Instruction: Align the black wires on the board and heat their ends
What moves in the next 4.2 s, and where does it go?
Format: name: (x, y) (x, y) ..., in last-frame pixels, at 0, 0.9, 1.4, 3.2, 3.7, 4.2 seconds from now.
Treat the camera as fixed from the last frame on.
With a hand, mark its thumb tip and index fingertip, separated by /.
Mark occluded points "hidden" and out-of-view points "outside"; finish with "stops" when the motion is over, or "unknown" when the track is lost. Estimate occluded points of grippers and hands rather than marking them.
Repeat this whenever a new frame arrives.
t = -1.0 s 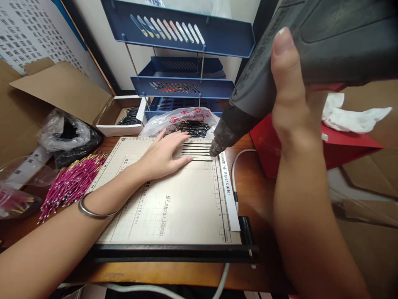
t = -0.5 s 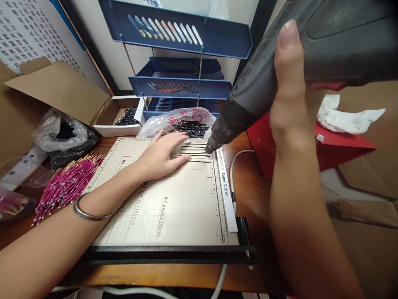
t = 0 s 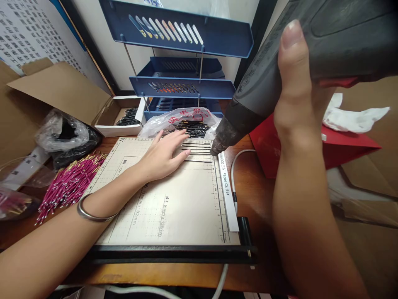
dark gray heat gun: (322, 43) (322, 44) (312, 51) (357, 30) hidden hidden
left hand: (190, 151)/(190, 137) (204, 180)/(203, 151) (201, 164)/(197, 141) (187, 132)/(185, 140) (194, 133)/(193, 129) (189, 141)/(188, 145)
right hand: (286, 41)/(297, 17) (287, 39)/(299, 16) (277, 45)/(297, 24) (322, 24)/(335, 6) unknown

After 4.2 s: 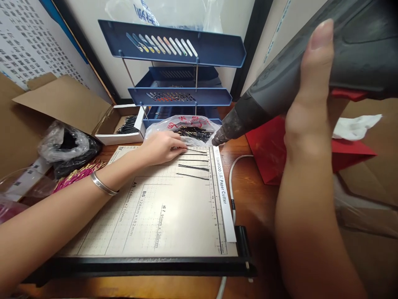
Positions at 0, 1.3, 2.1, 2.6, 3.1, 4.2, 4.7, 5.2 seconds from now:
dark gray heat gun: hidden (329, 53) (330, 53) (329, 44) (311, 53) (327, 36) (213, 76) (251, 101)
small bunch of black wires: (193, 164) (197, 164) (196, 167) (195, 171) (194, 168) (180, 184) stops
left hand: (186, 149)/(186, 153) (198, 191)/(193, 162) (197, 175)/(190, 149) (193, 195)/(189, 159) (200, 182)/(190, 155) (172, 248)/(147, 275) unknown

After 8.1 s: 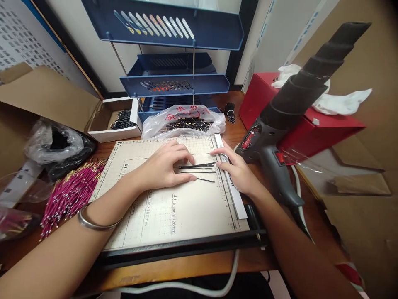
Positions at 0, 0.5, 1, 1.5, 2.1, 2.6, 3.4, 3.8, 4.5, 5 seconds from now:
small bunch of black wires: (197, 169) (202, 167) (201, 168) (199, 167) (200, 167) (201, 168) (202, 168) (201, 168) (199, 166) (194, 179)
left hand: (196, 178)/(193, 167) (195, 164)/(193, 168) (196, 166)/(195, 164) (194, 161)/(195, 160) (195, 165)/(195, 167) (195, 164)/(195, 166) (196, 166)/(196, 166) (196, 165)/(195, 165) (196, 166)/(196, 165) (175, 173)/(176, 180)
right hand: (215, 163)/(211, 158) (213, 162)/(214, 165) (212, 164)/(214, 164) (217, 160)/(215, 155) (214, 160)/(214, 150) (213, 166)/(213, 149) (215, 164)/(213, 149) (215, 167)/(213, 149) (215, 165)/(217, 143) (216, 165)/(218, 144)

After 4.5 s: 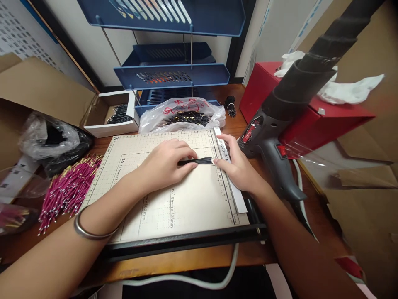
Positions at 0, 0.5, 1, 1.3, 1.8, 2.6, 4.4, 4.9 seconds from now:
small bunch of black wires: (198, 160) (193, 172) (141, 130) (120, 112) (122, 116) hidden hidden hidden
thick bunch of black wires: hidden hidden hidden hidden hidden (197, 118) hidden (198, 154)
left hand: (195, 162)/(195, 161) (174, 169)/(175, 175) unknown
right hand: (215, 160)/(217, 138) (216, 160)/(217, 139) (217, 161)/(216, 139) (216, 160)/(216, 139) (214, 160)/(216, 138) (213, 156)/(215, 139) (213, 158)/(217, 137) (213, 160)/(214, 152)

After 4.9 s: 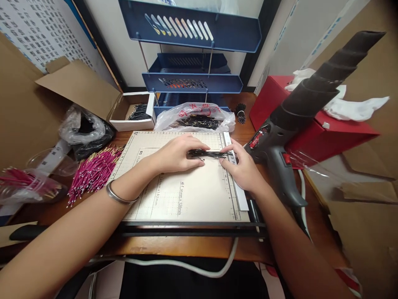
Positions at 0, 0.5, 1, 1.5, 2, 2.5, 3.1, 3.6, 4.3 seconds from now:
single black wire: hidden hidden (213, 145) (212, 153) (214, 160) stops
left hand: (205, 164)/(209, 152) (201, 157)/(203, 154) (209, 157)/(204, 147) (210, 154)/(210, 156) (212, 157)/(213, 160) (213, 159)/(213, 164) (211, 160)/(208, 164) stops
right hand: (220, 160)/(222, 154) (218, 156)/(215, 154) (227, 148)/(222, 146) (215, 157)/(211, 155) (215, 163)/(213, 168) (215, 163)/(216, 169) (216, 163)/(215, 170) (216, 164)/(214, 167) (217, 162)/(217, 165)

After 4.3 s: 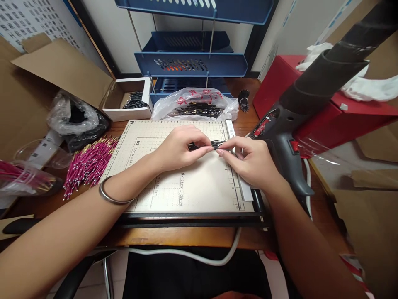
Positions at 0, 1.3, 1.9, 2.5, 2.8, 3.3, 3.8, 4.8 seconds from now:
single black wire: (215, 149) (215, 153) (217, 149) (215, 149) (214, 150) (214, 151) (214, 150) (208, 131)
left hand: (212, 149)/(210, 151) (212, 153)/(214, 157) (212, 149)/(211, 153) (207, 150)/(210, 148) (205, 149)/(208, 152) (210, 152)/(208, 154) (207, 150)/(205, 157) (201, 124)/(201, 126)
right hand: (219, 151)/(219, 154) (220, 154)/(219, 161) (224, 150)/(224, 157) (225, 150)/(223, 155) (222, 151)/(221, 155) (222, 152)/(220, 156) (223, 152)/(222, 157) (217, 126)/(213, 125)

